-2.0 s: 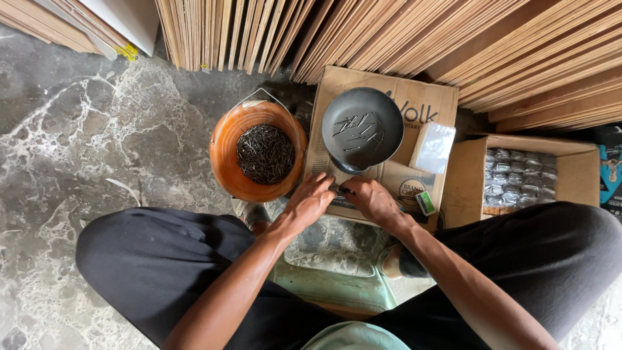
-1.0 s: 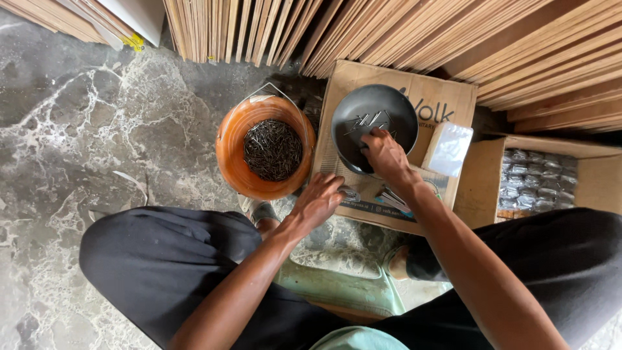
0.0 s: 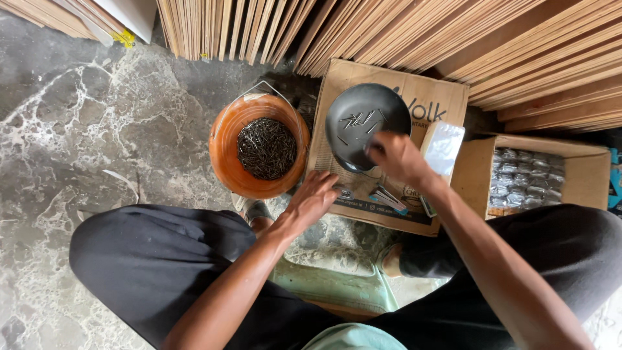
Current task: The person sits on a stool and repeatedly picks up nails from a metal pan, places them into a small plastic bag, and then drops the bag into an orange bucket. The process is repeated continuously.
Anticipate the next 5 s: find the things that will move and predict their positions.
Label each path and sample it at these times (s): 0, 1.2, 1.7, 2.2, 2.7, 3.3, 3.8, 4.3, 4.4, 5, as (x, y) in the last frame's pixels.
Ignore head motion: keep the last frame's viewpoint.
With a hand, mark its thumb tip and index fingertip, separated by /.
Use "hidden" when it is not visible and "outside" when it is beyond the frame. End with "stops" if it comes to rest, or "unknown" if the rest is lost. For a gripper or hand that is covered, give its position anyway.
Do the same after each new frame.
pinch of steel nails: (370, 146) (346, 190) hidden hidden hidden hidden hidden hidden hidden hidden
pinch of steel nails: hidden hidden hidden hidden (367, 145) (370, 162) (350, 188) (349, 192) (349, 193) hidden
right hand: (367, 154)/(371, 154) (351, 197)/(348, 191) (352, 193)/(347, 191) (344, 149)/(350, 141) (362, 155)/(373, 147) (363, 173)/(371, 172) (349, 194)/(350, 190) (351, 197)/(351, 194) (349, 197)/(352, 195) (359, 156)/(367, 154)

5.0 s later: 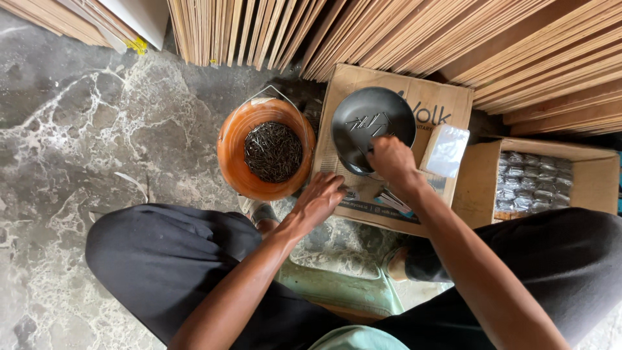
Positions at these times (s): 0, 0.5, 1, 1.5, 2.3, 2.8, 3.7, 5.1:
pinch of steel nails: (362, 122) (364, 123) (368, 130) (368, 174) (351, 193) (351, 193) hidden hidden
right hand: (365, 159)/(372, 156) (367, 134)/(366, 119) (371, 137)/(371, 132) (366, 181)/(364, 178) (351, 198)/(352, 196) (351, 200)/(352, 195) (363, 142)/(369, 128) (355, 199)/(354, 195)

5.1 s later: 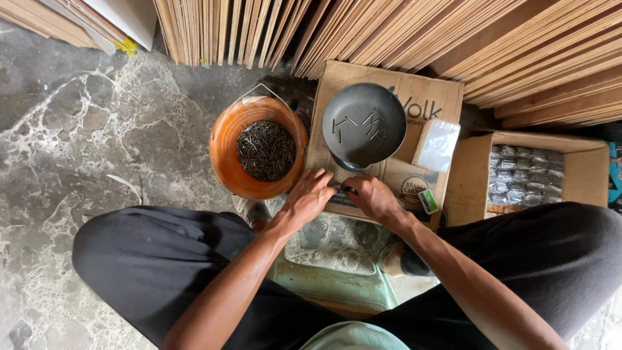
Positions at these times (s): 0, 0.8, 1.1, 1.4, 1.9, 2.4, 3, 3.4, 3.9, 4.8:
pinch of steel nails: hidden hidden hidden hidden hidden (336, 130) (337, 128) (335, 130) (360, 149) (342, 189)
right hand: (347, 195)/(346, 190) (348, 170)/(348, 162) (349, 165)/(349, 162) (340, 195)/(350, 196) (337, 192)/(342, 191) (342, 196)/(351, 197) (335, 139)/(345, 141) (333, 134)/(342, 133) (352, 161)/(359, 148) (344, 193)/(341, 187)

